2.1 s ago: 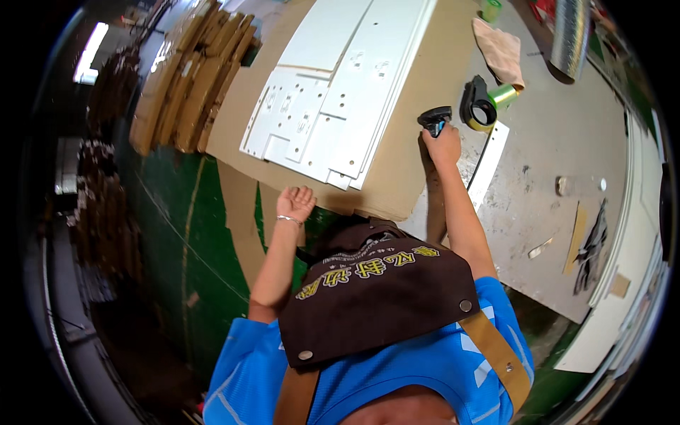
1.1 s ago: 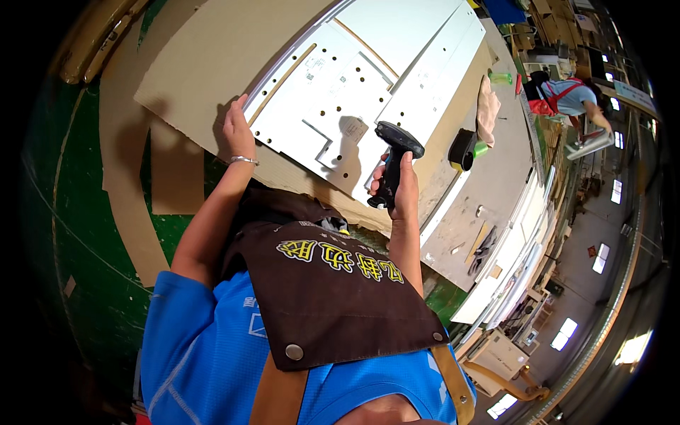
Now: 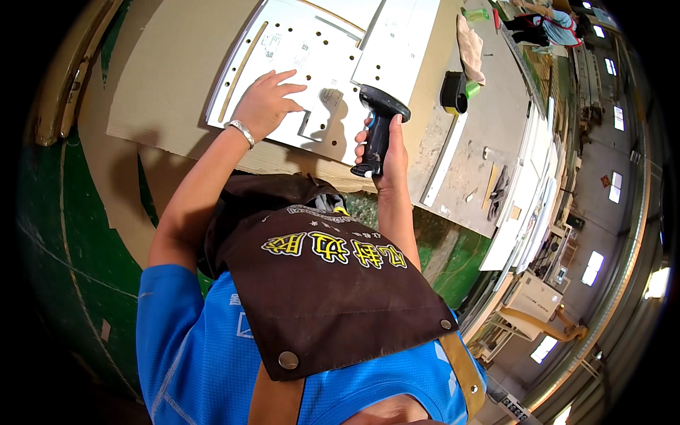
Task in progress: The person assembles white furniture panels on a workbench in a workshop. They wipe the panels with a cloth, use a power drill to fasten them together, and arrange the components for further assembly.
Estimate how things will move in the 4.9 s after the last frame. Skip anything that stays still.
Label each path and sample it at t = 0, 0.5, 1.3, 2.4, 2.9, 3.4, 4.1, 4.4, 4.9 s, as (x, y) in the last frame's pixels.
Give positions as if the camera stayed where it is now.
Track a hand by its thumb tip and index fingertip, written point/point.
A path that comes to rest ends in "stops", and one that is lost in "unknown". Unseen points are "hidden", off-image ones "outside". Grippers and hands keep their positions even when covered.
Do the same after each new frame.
black handheld barcode scanner: (378, 125) (370, 116) (361, 109) (360, 106) (381, 119) (377, 121) (375, 122) (378, 122) (368, 94)
left hand: (287, 105)/(304, 98) (294, 104)/(307, 90) (290, 101)/(289, 100) (221, 91)/(214, 73) (227, 96)/(223, 80) stops
right hand: (403, 115)/(370, 122) (390, 107)/(357, 114) (380, 101)/(345, 109) (379, 99)/(345, 97) (402, 110)/(367, 113) (399, 110)/(366, 114) (396, 111)/(365, 117) (398, 111)/(368, 118) (386, 79)/(359, 91)

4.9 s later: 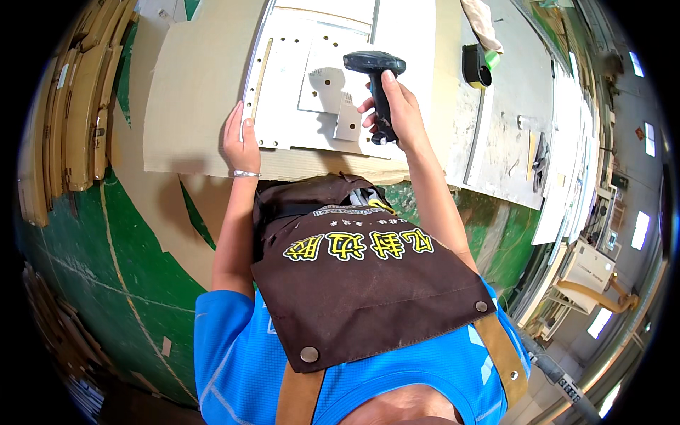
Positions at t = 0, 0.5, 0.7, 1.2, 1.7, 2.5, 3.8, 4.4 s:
black handheld barcode scanner: (378, 89) (358, 72) (340, 69) (324, 79) (441, 48) (456, 49) (465, 57) outside
left hand: (246, 120)/(242, 105) (247, 119)/(243, 105) (248, 119)/(243, 105) (249, 119)/(243, 104) (247, 120)/(242, 105) (247, 120)/(242, 105) (269, 94)/(250, 75) (271, 102)/(249, 80)
right hand: (390, 71)/(370, 88) (374, 51)/(357, 74) (356, 48)/(340, 73) (345, 52)/(330, 79) (460, 38)/(432, 43) (478, 44)/(452, 48) (461, 46)/(440, 59) outside

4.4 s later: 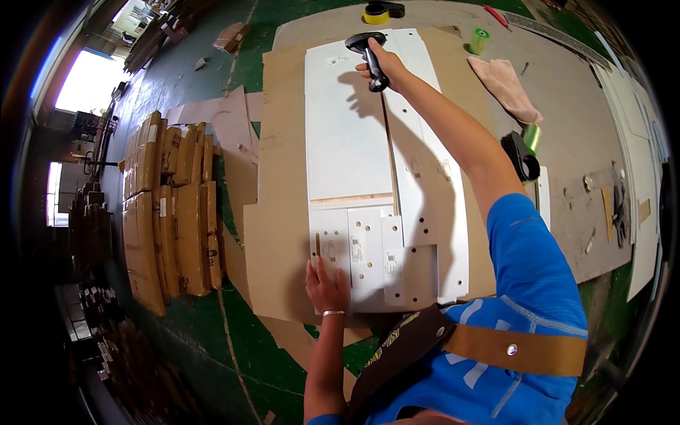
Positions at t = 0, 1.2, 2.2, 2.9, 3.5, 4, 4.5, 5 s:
black handheld barcode scanner: (371, 58) (417, 64) (531, 241) stops
short narrow white board: (544, 199) (544, 199) (547, 224) (558, 375) (603, 394) hidden hidden hidden
left hand: (339, 272)/(318, 258) (336, 273)/(317, 259) (372, 256)/(351, 225) unknown
right hand: (370, 38)/(361, 58) (412, 64)/(412, 74) (533, 257)/(545, 257) (531, 385)/(533, 384) (583, 396)/(584, 388) (598, 399)/(601, 389) unknown

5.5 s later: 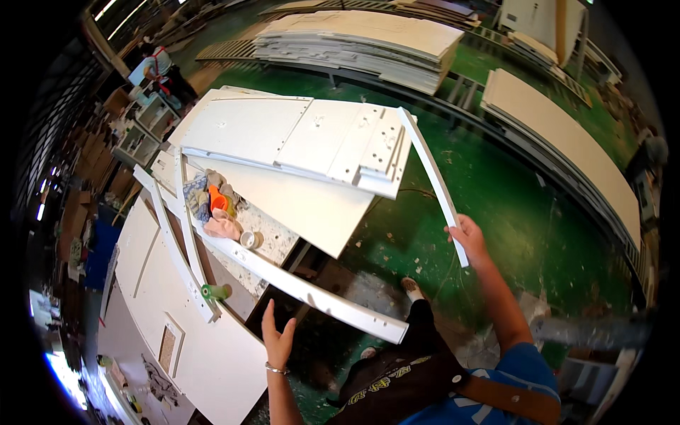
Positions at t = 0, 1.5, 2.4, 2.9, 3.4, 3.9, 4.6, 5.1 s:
short narrow white board: (439, 183) (364, 110) (346, 128) (321, 134) (321, 134) hidden hidden hidden
left hand: (293, 320)/(273, 300) (317, 186)/(306, 195) (342, 224)/(328, 231) (355, 302)/(343, 298) outside outside outside outside
right hand: (450, 229)/(448, 219) (390, 114)/(383, 110) (362, 123)/(356, 119) (343, 163)/(331, 156) outside outside outside outside

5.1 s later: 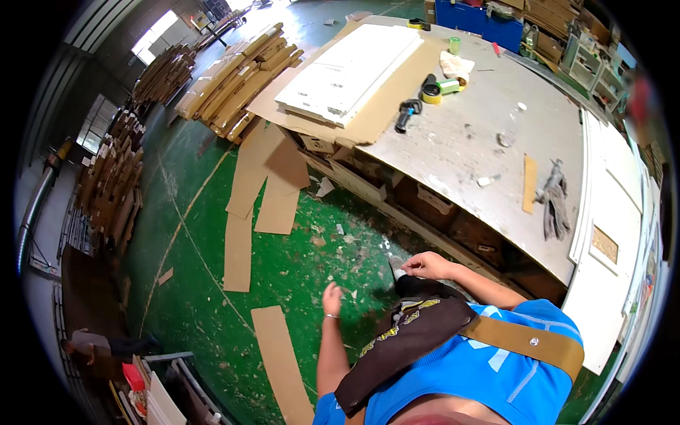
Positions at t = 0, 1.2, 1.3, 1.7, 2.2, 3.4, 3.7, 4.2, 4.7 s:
left hand: (339, 289)/(335, 284) (272, 143)/(269, 142) (275, 119)/(270, 116) (298, 102)/(292, 96) (300, 103)/(298, 94) (293, 99)/(294, 99) (265, 119)/(256, 123) (254, 116)/(262, 117) (254, 118)/(262, 121)
right hand: (410, 272)/(405, 267) (353, 116)/(370, 105) (349, 113)/(371, 102) (335, 114)/(362, 102) (338, 116)/(365, 104) (345, 115)/(367, 107) (382, 153)/(395, 154) (382, 157)/(398, 157) (406, 153)/(418, 154)

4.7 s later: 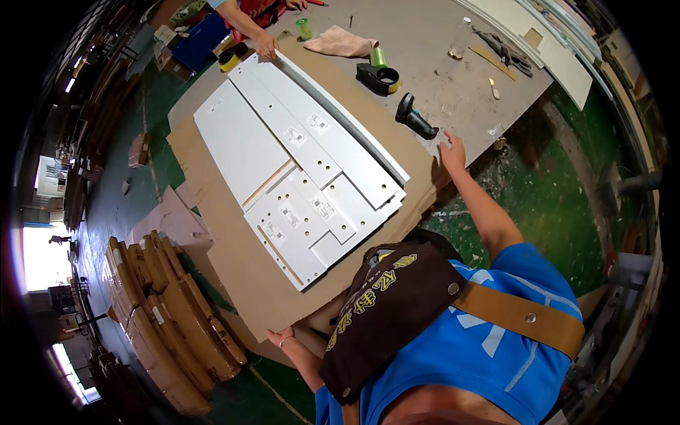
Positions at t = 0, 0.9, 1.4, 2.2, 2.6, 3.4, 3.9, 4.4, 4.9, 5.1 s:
black handheld barcode scanner: (414, 117) (399, 97) (334, 66) (311, 57) (351, 40) (421, 94) stops
long white panel with foil backing: (345, 109) (345, 109) (345, 109) (345, 109) (345, 109) (345, 109) (331, 105) (340, 107) (347, 95) (345, 92)
left hand: (262, 327)/(267, 316) (364, 157)/(340, 133) (368, 158)/(359, 147) (369, 158)/(361, 145) (371, 154)/(362, 141) (295, 243)/(273, 241) (291, 269)/(280, 269) (323, 162)/(302, 154) (312, 147)/(286, 144) (316, 146)/(284, 141)
right hand: (441, 144)/(445, 132) (398, 106)/(395, 104) (336, 58)/(327, 73) (313, 49)/(305, 65) (349, 46)/(349, 50) (399, 141)/(399, 133) (385, 170)/(382, 160) (393, 168)/(386, 158) (403, 147)/(395, 144) (399, 142)/(390, 141)

